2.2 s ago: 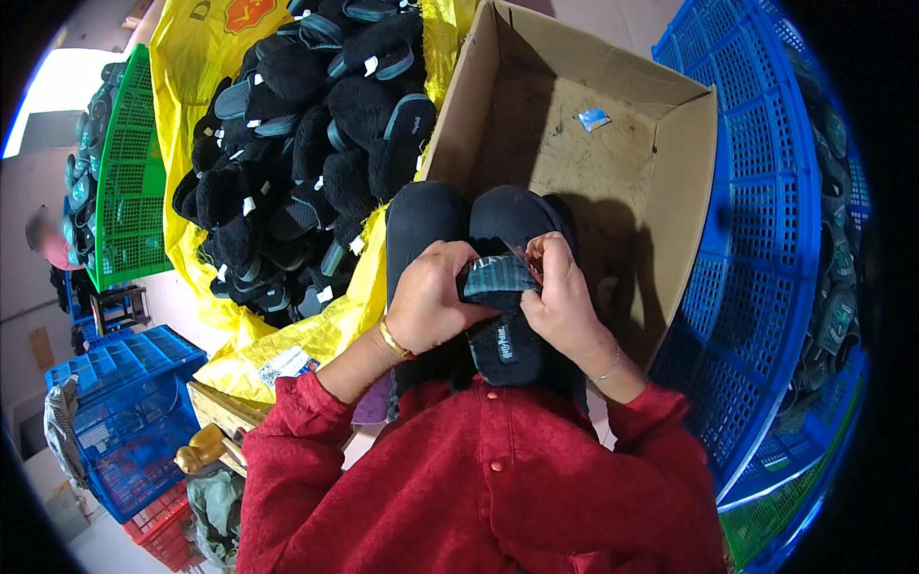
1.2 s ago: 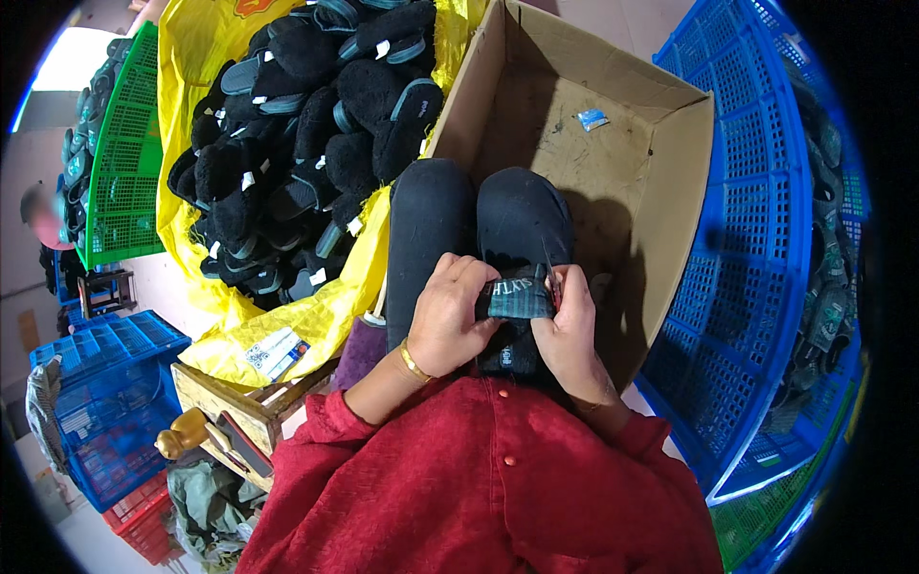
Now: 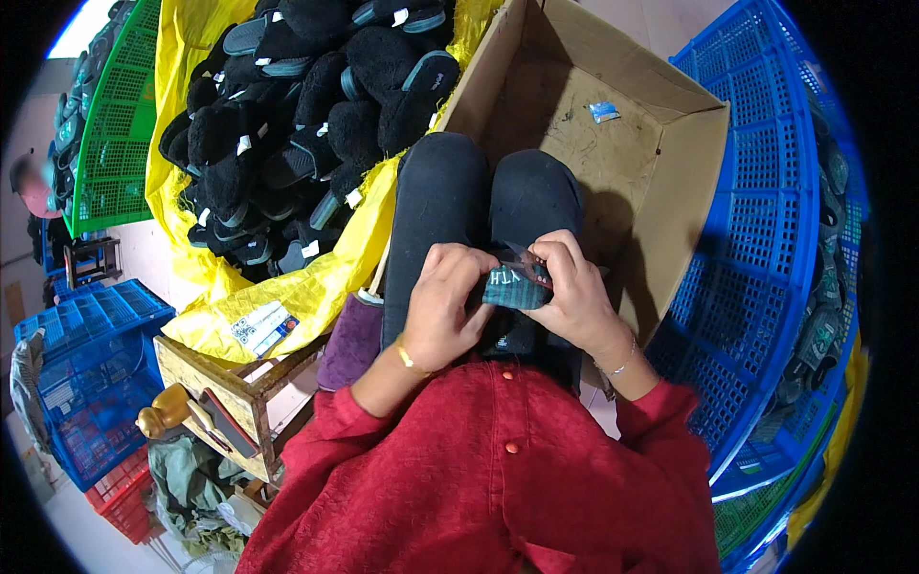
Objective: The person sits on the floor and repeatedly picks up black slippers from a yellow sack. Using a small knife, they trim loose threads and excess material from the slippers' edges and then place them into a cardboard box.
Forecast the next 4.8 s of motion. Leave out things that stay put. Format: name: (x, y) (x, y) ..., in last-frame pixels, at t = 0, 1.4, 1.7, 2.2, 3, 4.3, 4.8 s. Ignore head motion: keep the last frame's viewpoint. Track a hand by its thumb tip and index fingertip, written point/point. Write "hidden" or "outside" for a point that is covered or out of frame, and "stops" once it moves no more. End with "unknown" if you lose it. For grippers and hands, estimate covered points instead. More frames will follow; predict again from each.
green plaid slipper with black lining: (513, 297) (500, 242) (495, 258) (530, 298) (554, 255) (529, 277) (537, 270)
small thread snips with red handle: (527, 263) (536, 277) (515, 296) (592, 243) (597, 233) (577, 254) (573, 243)
left hand: (487, 301)/(495, 264) (502, 212)/(491, 186) (493, 231)/(494, 210) (520, 307)/(532, 292) (554, 306)/(585, 271) (517, 319)/(550, 291) (522, 324)/(561, 297)
right hand: (517, 294)/(534, 248) (528, 253)/(550, 245) (499, 293)/(516, 288) (553, 258)/(567, 251) (598, 249)/(576, 255) (563, 261)/(562, 264) (573, 256)/(560, 256)

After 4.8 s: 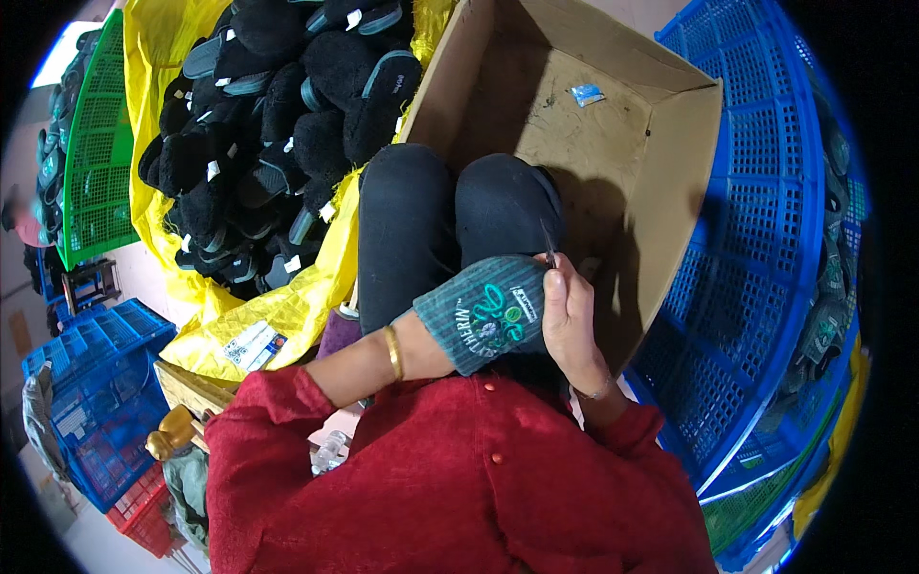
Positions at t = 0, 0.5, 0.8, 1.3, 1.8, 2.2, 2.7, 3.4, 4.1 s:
green plaid slipper with black lining: (485, 313) (478, 320) (489, 325) (494, 315) (672, 247) hidden hidden (826, 316) (826, 316)
green plaid slipper with black lining: (182, 162) (182, 162) (182, 162) (182, 162) (182, 162) (182, 162) (211, 180) (420, 278) (465, 369)
small thread snips with red handle: (550, 250) (569, 257) (610, 241) (617, 248) (635, 253) (649, 257) (664, 261) (538, 283) (561, 339)
left hand: (499, 338)/(539, 309) (451, 377)/(483, 361) (418, 352)/(408, 303) (400, 295)/(427, 273) (364, 258)/(384, 243) (230, 230)/(210, 215) (238, 209)/(223, 194) (463, 367)/(468, 371) (455, 382)/(457, 336)
right hand: (549, 265)/(538, 263) (544, 264)/(543, 263) (596, 246)/(574, 258) (606, 265)/(592, 260) (751, 290)/(739, 268) (777, 321)/(758, 333) (655, 248)/(640, 244) (479, 330)/(492, 279) (528, 372)/(527, 325)

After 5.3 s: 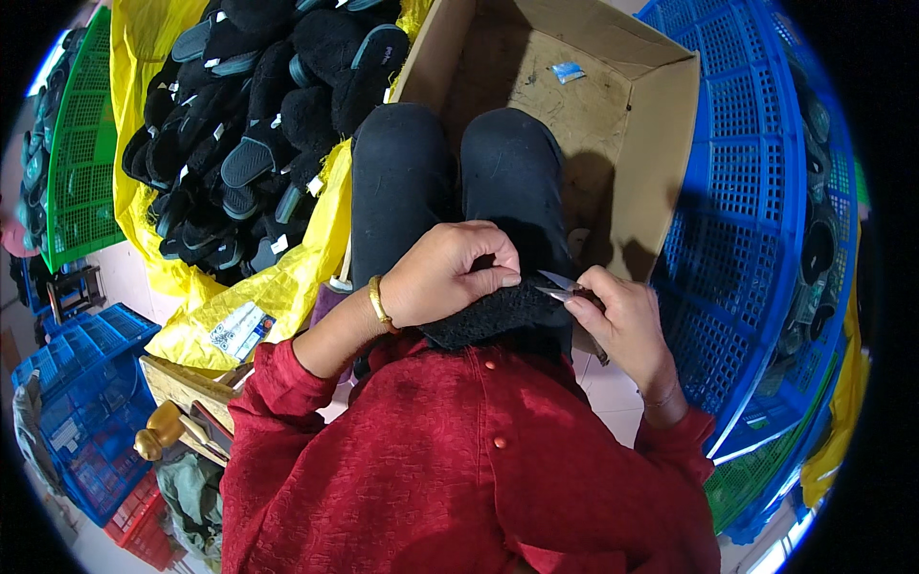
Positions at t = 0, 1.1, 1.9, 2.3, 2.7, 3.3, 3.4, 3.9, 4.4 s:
green plaid slipper with black lining: (492, 311) (500, 294) (467, 242) (530, 238) (553, 175) (557, 172) (557, 172) (543, 204) (536, 205)
small thread snips with red handle: (564, 288) (569, 252) (593, 147) (643, 147) hidden hidden hidden (688, 241) hidden
left hand: (512, 283)/(511, 275) (488, 316)/(490, 248) (434, 166)/(474, 184) (522, 120)/(527, 122) (442, 204)/(454, 180) (497, 282)/(494, 289) (482, 253)/(480, 251) (520, 213)/(503, 191) (515, 181)/(520, 188)
right hand: (563, 303)/(581, 294) (542, 279)/(548, 258) (555, 158)/(550, 172) (624, 171)/(604, 163) (618, 203)/(602, 195) (611, 221)/(601, 221) (608, 222)/(598, 223) (638, 233)/(649, 211) (557, 249)/(595, 204)

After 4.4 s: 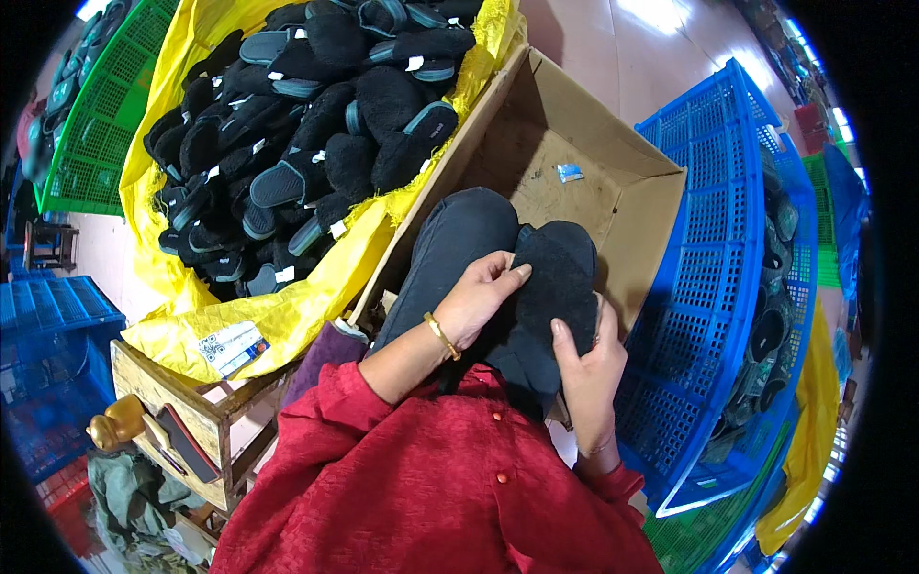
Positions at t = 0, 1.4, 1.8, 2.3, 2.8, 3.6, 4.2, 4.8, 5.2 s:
green plaid slipper with black lining: (553, 287) (500, 281) (510, 285) (502, 300) (518, 301) (481, 282) (487, 298) (461, 278) (481, 279)
small thread snips with red handle: hidden (542, 246) (564, 262) (559, 274) (550, 268) (533, 259) (529, 317) (485, 268) (539, 267)
left hand: (529, 266)/(530, 272) (469, 330)/(490, 276) (483, 334)/(492, 307) (474, 345)/(474, 312) (487, 342)/(486, 318) (506, 374)/(503, 376) (465, 323)/(450, 292) (463, 313)/(447, 291) (477, 336)/(466, 289)
right hand: (555, 324)/(589, 292) (503, 269)/(506, 253) (525, 284)/(530, 273) (521, 296)/(527, 281) (524, 338)/(522, 308) (477, 292)/(490, 264) (499, 336)/(509, 320) (456, 301)/(455, 273) (495, 276)/(497, 268)

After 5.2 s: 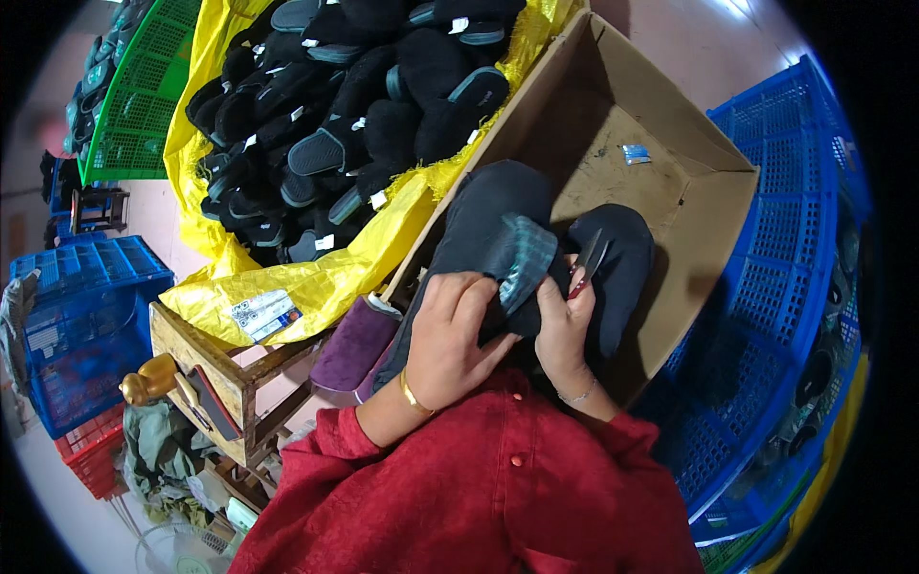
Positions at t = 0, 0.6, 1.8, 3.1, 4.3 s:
green plaid slipper with black lining: (520, 273) (556, 285) (518, 270) (515, 263) (536, 350)
small thread snips with red handle: (587, 265) (609, 291) (559, 272) (566, 286) (560, 356)
left hand: (507, 336)/(497, 286) (530, 345)/(533, 287) (498, 326)/(488, 314) (498, 319)/(491, 267) (498, 355)/(529, 322)
right hand: (537, 270)/(541, 260) (571, 315)/(581, 304) (508, 304)/(507, 287) (554, 285)/(546, 279) (542, 359)/(567, 321)

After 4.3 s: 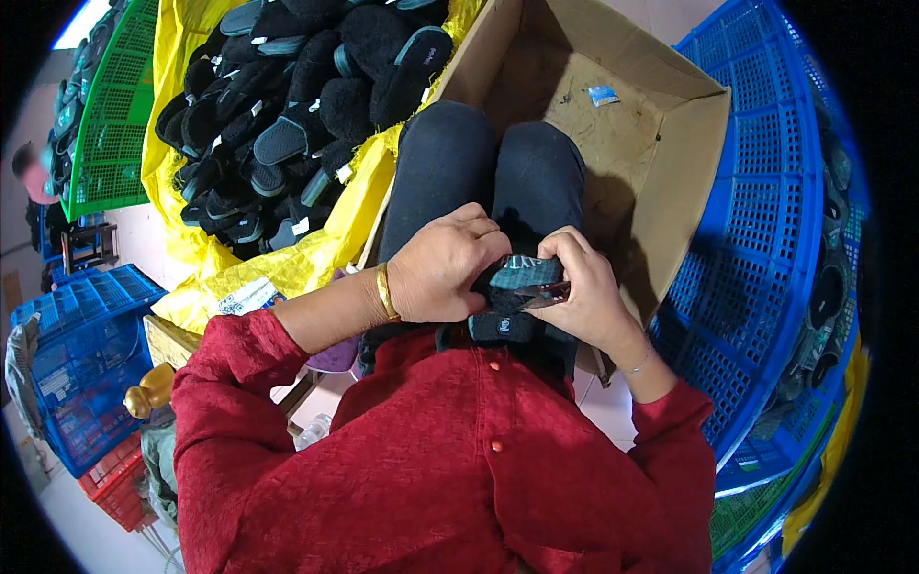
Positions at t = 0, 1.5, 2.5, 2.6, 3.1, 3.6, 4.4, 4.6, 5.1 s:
green plaid slipper with black lining: (515, 290) (541, 267) (513, 269) (518, 271) (518, 265) (517, 268) (521, 273) (511, 274) (511, 273)
small thread snips with red handle: (543, 293) (598, 220) (603, 223) (609, 229) (616, 218) (627, 212) (640, 227) (671, 258) (498, 301)
left hand: (476, 300)/(502, 260) (510, 304)/(520, 290) (548, 286)/(578, 248) (538, 303)/(571, 268) (515, 294)/(534, 265) (464, 292)/(457, 247) (451, 287)/(458, 250) (454, 300)/(449, 267) (448, 277)/(453, 261)
right hand: (525, 300)/(544, 254) (558, 222)/(579, 232) (589, 221)/(573, 233) (590, 227)/(574, 234) (600, 218)/(580, 232) (615, 205)/(584, 210) (631, 228)/(609, 232) (669, 270)/(649, 256) (488, 323)/(524, 318)

